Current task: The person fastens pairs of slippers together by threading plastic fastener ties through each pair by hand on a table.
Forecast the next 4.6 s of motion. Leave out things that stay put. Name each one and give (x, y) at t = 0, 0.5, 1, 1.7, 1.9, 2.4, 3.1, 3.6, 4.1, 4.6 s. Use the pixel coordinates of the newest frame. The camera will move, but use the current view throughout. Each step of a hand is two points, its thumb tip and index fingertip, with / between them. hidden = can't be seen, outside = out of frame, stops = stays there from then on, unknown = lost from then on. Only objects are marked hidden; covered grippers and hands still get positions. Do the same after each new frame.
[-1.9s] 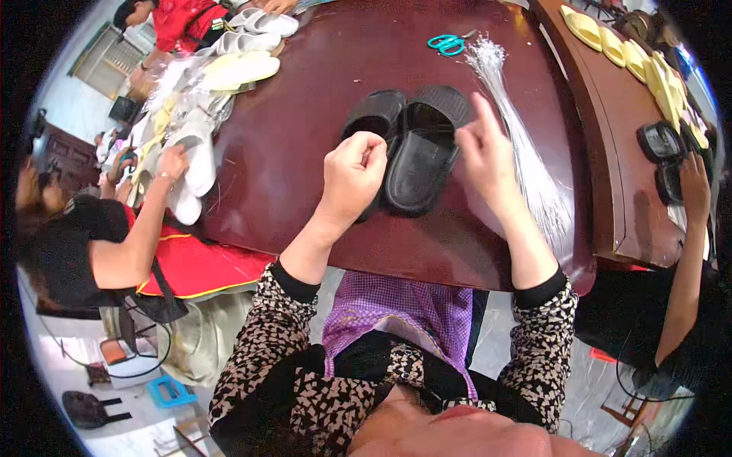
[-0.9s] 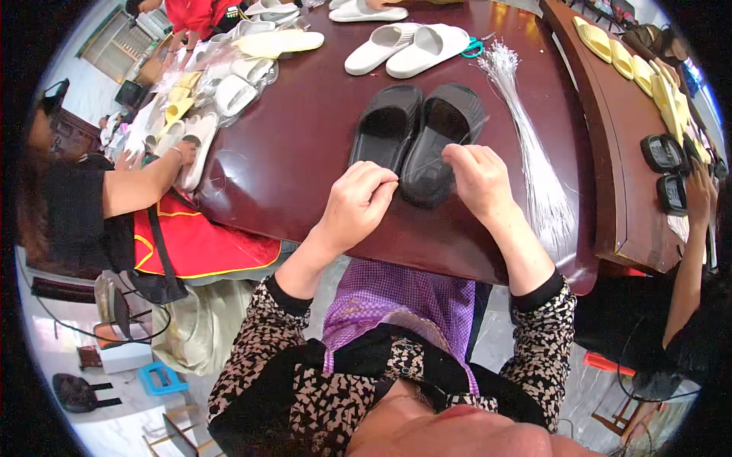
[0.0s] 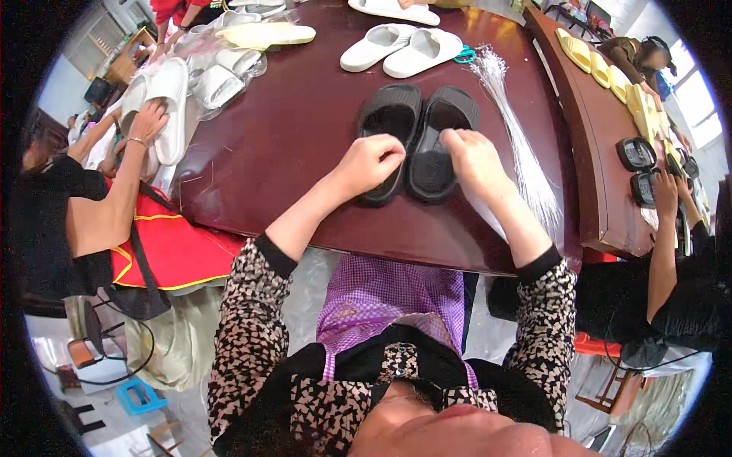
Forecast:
black slipper: (385, 137) (385, 137) (358, 137) (338, 128) (338, 124) (385, 138) (407, 164) stops
black slipper: (440, 143) (440, 143) (440, 143) (440, 143) (440, 143) (440, 143) (445, 205) stops
thin plastic fastener tie: (426, 151) (440, 122) (429, 117) (362, 74) (372, 68) (426, 74) (458, 104) stops
left hand: (400, 154)/(399, 153) (414, 128)/(407, 130) (390, 128)/(388, 126) (373, 118)/(370, 114) (372, 118)/(370, 109) (405, 103)/(406, 86) (451, 108)/(453, 108) (452, 100)/(451, 103) (458, 104)/(456, 104) (454, 106)/(453, 108)
right hand: (453, 148)/(448, 141) (487, 108)/(489, 116) (469, 93)/(482, 109) (367, 69)/(368, 72) (384, 59)/(384, 61) (438, 70)/(436, 72) (464, 104)/(460, 105) (461, 114)/(460, 115) stops

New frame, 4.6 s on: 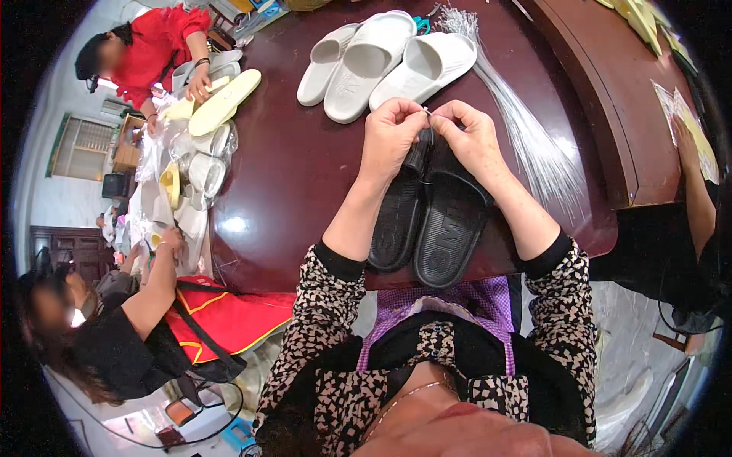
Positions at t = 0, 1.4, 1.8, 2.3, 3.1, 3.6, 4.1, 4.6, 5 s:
black slipper: (398, 206) (398, 209) (395, 206) (385, 194) (547, 102) (577, 27) stops
black slipper: (451, 218) (451, 222) (449, 218) (443, 204) (597, 143) (616, 77) stops
white slipper: (368, 65) (368, 65) (368, 65) (368, 65) (368, 65) (368, 65) (392, 62) (606, 27) (647, 62)
white slipper: (426, 70) (426, 70) (426, 70) (426, 70) (426, 70) (426, 70) (438, 87) (628, 68) (664, 81)
left hand: (423, 113)/(423, 113) (423, 120)/(424, 120) (425, 123)/(426, 122) (355, 124)/(355, 114) (361, 132)/(362, 125) (360, 134)/(359, 127) (358, 139)/(356, 132) (352, 133)/(349, 125) (355, 133)/(353, 127)
right hand: (436, 121)/(434, 119) (437, 125)/(436, 130) (435, 124)/(435, 129) (433, 204)/(418, 180) (590, 74)/(591, 76) (437, 53)/(404, 40) (434, 56)/(429, 43) (631, 13)/outside (498, 82)/(497, 76)

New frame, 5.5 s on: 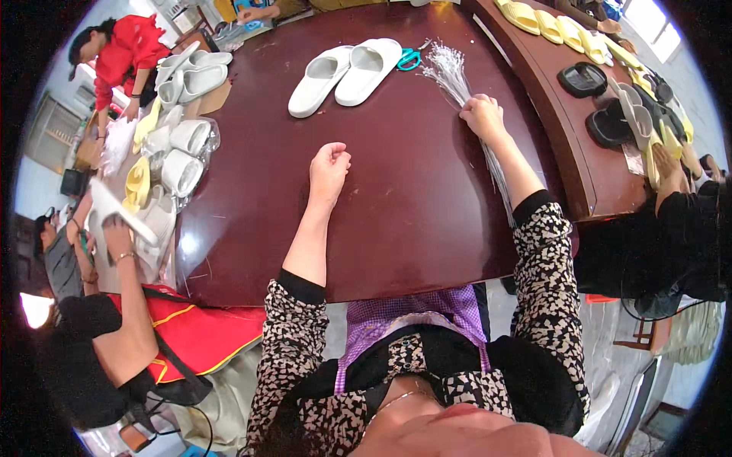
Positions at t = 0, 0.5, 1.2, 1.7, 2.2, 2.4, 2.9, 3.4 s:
thin plastic fastener tie: hidden hidden hidden (501, 91) (472, 106) (466, 110) (446, 100) (386, 92)
left hand: (347, 153)/(345, 146) (345, 153)/(343, 146) (344, 153)/(343, 147) (340, 151)/(339, 145) (429, 132)/(432, 116) (464, 118)/(469, 101) (449, 108)/(447, 108) (356, 76)/(357, 78)
right hand: (464, 113)/(465, 109) (477, 109)/(479, 109) (482, 115)/(487, 117) (507, 89)/(503, 91) (476, 113)/(476, 111) (472, 114)/(475, 112) (471, 127)/(465, 107) (473, 96)/(466, 84)

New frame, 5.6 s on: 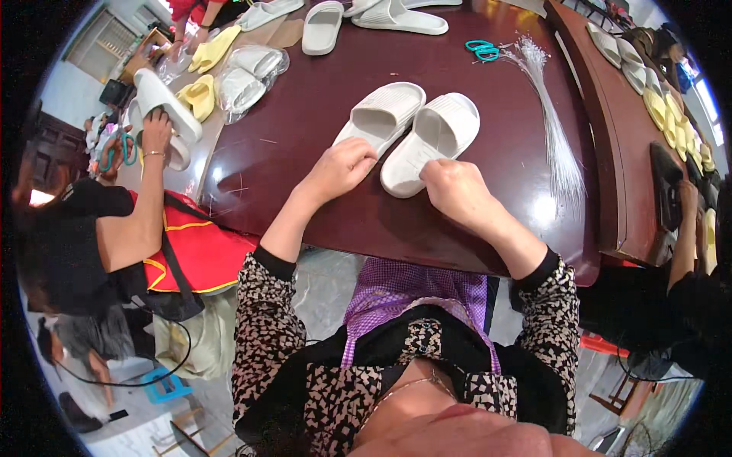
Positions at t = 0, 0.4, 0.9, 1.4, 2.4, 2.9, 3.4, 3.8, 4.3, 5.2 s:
white slipper: (377, 120) (383, 133) (365, 165) (396, 147) (396, 147) (396, 147) (396, 147) (396, 147) (410, 151) (413, 156)
white slipper: (430, 143) (431, 148) (423, 174) (454, 149) (454, 149) (454, 149) (454, 149) (454, 149) (454, 149) (462, 192)
thin plastic fastener tie: (400, 167) (396, 161) (419, 151) (439, 144) (441, 163) (442, 138) (459, 121) (473, 103) (435, 97) (464, 90)
left hand: (371, 159)/(372, 155) (357, 156)/(357, 152) (384, 132)/(382, 131) (409, 143)/(410, 141) (402, 184)/(408, 178) (404, 147)/(405, 143) (411, 141)/(413, 137) (411, 145)/(417, 142) (428, 147)/(432, 145) (450, 98)/(458, 83)
right hand: (434, 175)/(433, 173) (442, 165)/(438, 165) (456, 153)/(460, 156) (472, 150)/(469, 151) (474, 156)/(471, 154) (474, 154)/(471, 149) (498, 109)/(499, 107) (489, 90)/(494, 94) (442, 84)/(438, 83) (469, 84)/(467, 80)

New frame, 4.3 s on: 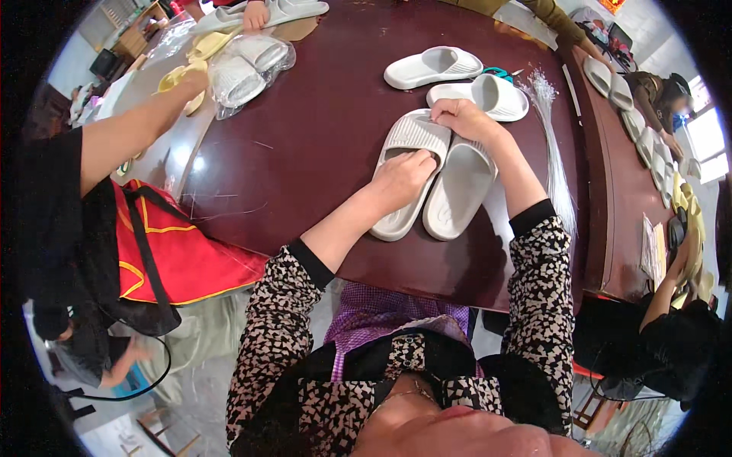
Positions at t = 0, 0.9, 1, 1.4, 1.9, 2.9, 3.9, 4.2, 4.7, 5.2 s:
white slipper: (409, 174) (412, 178) (411, 181) (409, 185) (412, 183) (399, 185) (402, 185) (402, 185) (392, 178) (418, 184)
white slipper: (460, 186) (458, 209) (455, 213) (446, 219) (440, 216) (435, 221) (430, 222) (430, 223) (429, 221) (454, 220)
thin plastic fastener tie: (435, 128) (460, 123) (458, 123) (457, 133) (463, 142) (459, 151) (454, 158) (453, 159) (458, 160) hidden
left hand: (425, 172)/(428, 170) (446, 130)/(452, 118) (450, 137)/(458, 129) (457, 147)/(461, 146) (454, 145)/(454, 146) (453, 150)/(453, 148) (447, 159)/(449, 158) (446, 159)/(449, 159) (361, 133)/(364, 128) (335, 147)/(339, 144)
right hand: (436, 119)/(432, 117) (462, 119)/(460, 116) (461, 121)/(459, 118) (459, 131)/(458, 129) (466, 152)/(463, 149) (459, 161)/(458, 158) (454, 165)/(452, 166) (455, 163)/(453, 164) (429, 197)/(418, 181) (464, 186)/(462, 176)

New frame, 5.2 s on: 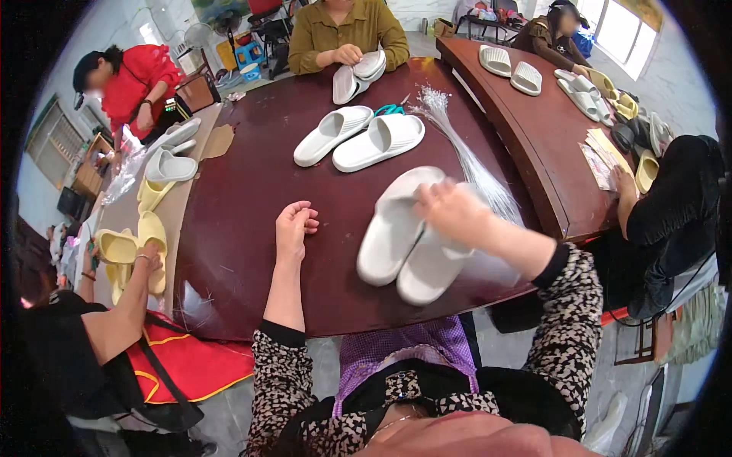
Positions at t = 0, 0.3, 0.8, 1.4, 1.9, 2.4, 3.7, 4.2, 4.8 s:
white slipper: (396, 225) (541, 110) (593, 112) (593, 112) hidden hidden hidden hidden hidden
white slipper: (440, 251) (552, 148) (592, 135) (592, 135) hidden hidden hidden hidden hidden
thin plastic fastener tie: hidden hidden hidden hidden hidden hidden (498, 157) (473, 148) (314, 155)
left hand: (306, 208)/(310, 203) (315, 207)/(319, 203) (318, 209)/(322, 203) (317, 214)/(320, 209) (354, 226)/(359, 222) (382, 267)/(396, 261) (491, 155)/(490, 153) (458, 152)/(458, 152) (270, 132)/(269, 138)
right hand: (443, 212)/(438, 203) (568, 117)/(562, 109) (496, 151)/(497, 147) (489, 155)/(492, 156) (492, 149)/(498, 149) (503, 142)/(506, 142) (513, 142)/(508, 139) (470, 173)/(471, 156) (472, 170)/(472, 156)

